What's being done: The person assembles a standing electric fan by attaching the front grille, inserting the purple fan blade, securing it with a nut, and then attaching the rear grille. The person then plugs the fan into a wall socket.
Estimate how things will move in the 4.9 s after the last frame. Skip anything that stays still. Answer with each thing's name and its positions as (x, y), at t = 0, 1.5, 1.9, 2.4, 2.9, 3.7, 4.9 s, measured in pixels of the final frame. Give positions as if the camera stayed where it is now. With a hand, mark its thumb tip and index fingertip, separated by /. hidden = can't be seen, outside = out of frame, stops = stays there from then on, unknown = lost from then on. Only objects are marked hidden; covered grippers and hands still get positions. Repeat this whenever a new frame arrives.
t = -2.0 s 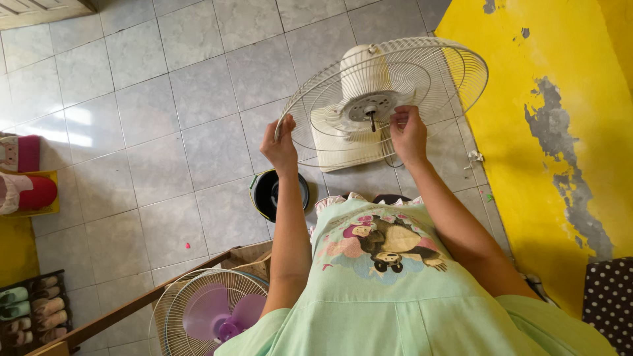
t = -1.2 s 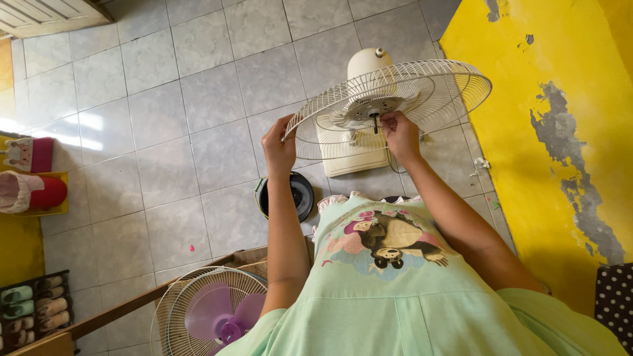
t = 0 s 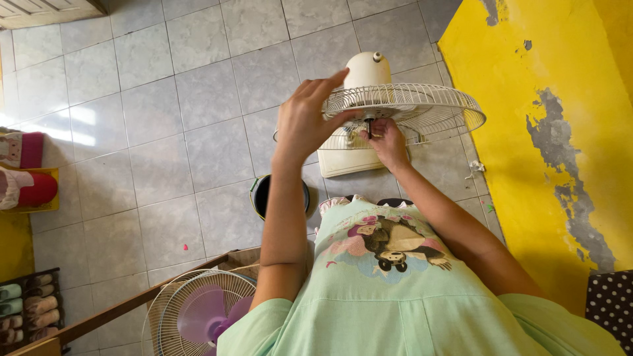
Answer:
white wire rear fan grille: (381, 115) (386, 122) (383, 117) (385, 121) (395, 118) (427, 108) (427, 108)
left hand: (356, 115)/(344, 75) (377, 134)/(382, 142) (377, 134)/(382, 139) (378, 136)/(382, 142) (360, 139)/(366, 128) (374, 152)/(371, 145) (341, 348)/(337, 344)
right hand: (361, 133)/(374, 126) (374, 121)/(373, 128) (374, 118)/(372, 126) (380, 119)/(373, 129) (393, 119)/(381, 124) (394, 146)/(386, 144) (343, 346)/(337, 343)

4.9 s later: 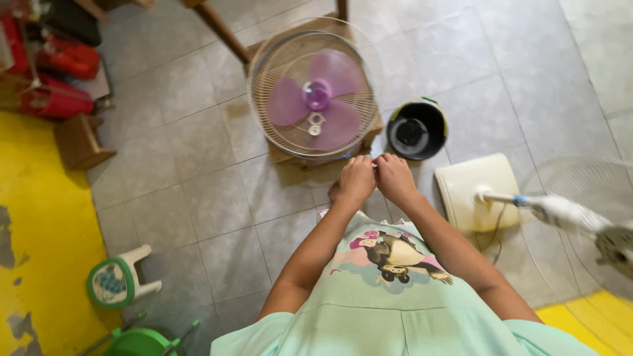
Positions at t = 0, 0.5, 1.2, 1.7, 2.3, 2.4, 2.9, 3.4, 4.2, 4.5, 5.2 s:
white plastic ring lock nut: (315, 119) (315, 119) (301, 137) (472, 139) outside outside outside outside outside outside outside
left hand: (371, 168)/(372, 163) (323, 171)/(318, 157) (317, 152)/(312, 149) (446, 154)/(448, 127) (611, 214)/(624, 208) outside outside outside outside outside outside
right hand: (377, 170)/(375, 163) (327, 165)/(322, 149) (322, 150)/(321, 143) (450, 147)/(450, 129) (632, 225)/outside outside outside outside outside outside outside

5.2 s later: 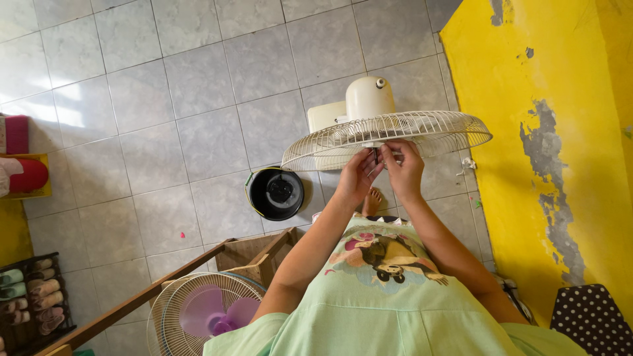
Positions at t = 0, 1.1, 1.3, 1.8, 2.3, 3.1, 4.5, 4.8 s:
left hand: (361, 151)/(370, 150) (361, 152)/(366, 150) (362, 151)/(361, 150) (357, 152)/(360, 152) (351, 151)/(360, 151) (345, 148)/(357, 149) stops
right hand: (385, 147)/(386, 144) (383, 151)/(387, 146) (380, 158)/(382, 150) (382, 154)/(387, 147) (389, 155)/(388, 146) (388, 156)/(390, 146) (387, 157)/(392, 144) (383, 160)/(381, 151)

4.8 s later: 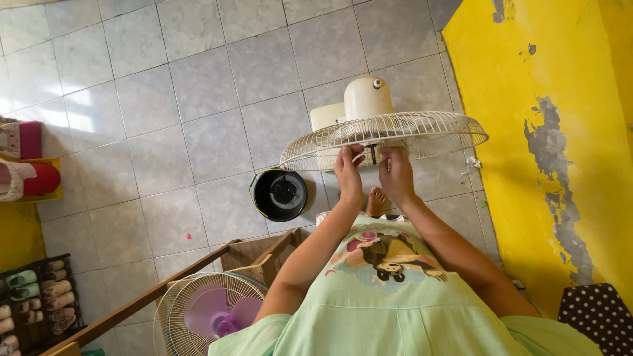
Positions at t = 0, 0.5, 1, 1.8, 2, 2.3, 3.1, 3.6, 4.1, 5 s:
left hand: (344, 149)/(357, 150) (344, 146)/(357, 151) (346, 147)/(361, 148) (347, 148)/(363, 145) (352, 151)/(359, 147) (353, 149)/(360, 148) (356, 150)/(358, 150) (358, 152)/(368, 151) (362, 154)/(360, 150) (357, 152)/(364, 153)
right hand: (383, 158)/(382, 149) (389, 157)/(393, 146) (389, 154)/(390, 144) (385, 155)/(381, 141) (384, 154)/(384, 142) (378, 142)/(381, 135) (382, 136)/(375, 145) (381, 142)/(376, 145) (385, 139)/(376, 149) (384, 142)/(372, 156)

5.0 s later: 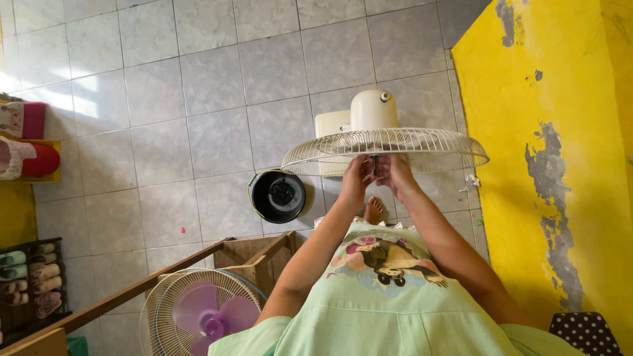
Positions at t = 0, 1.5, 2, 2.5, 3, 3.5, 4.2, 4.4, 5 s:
left hand: (361, 157)/(368, 158) (370, 156)/(361, 157) (361, 155)/(369, 156) (363, 157)/(359, 160) (364, 156)/(372, 158) (359, 154)/(369, 160) (367, 153)/(359, 158) (357, 155)/(362, 158) (360, 150)/(384, 152)
right hand: (388, 149)/(375, 162) (386, 150)/(368, 158) (383, 149)/(382, 152) (384, 152)/(378, 163) (378, 150)/(386, 150) (378, 150)/(380, 154) (385, 147)/(376, 160) (385, 153)/(382, 154) (366, 149)/(384, 142)

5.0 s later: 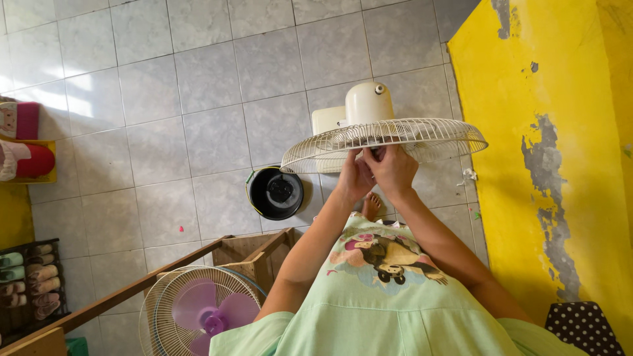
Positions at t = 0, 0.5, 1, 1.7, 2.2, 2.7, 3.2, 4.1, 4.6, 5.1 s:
white plastic ring lock nut: (372, 146) (375, 148) (373, 151) (372, 150) (371, 151) (373, 151) (378, 149) (381, 156) (381, 156) hidden
left hand: (358, 147)/(382, 149) (360, 151)/(368, 153) (362, 154)/(366, 154) (363, 151)/(365, 155) (363, 152)/(365, 154) (366, 149)/(363, 154) (365, 149)/(371, 153) (370, 215)/(378, 209) (355, 300)/(355, 292) outside
right hand: (364, 146)/(382, 138) (381, 145)/(387, 144) (379, 146)/(381, 150) (382, 148)/(379, 150) (380, 147)/(381, 153) (382, 146)/(383, 153) (396, 147)/(388, 153) (392, 208)/(387, 210) (360, 295)/(360, 293) outside

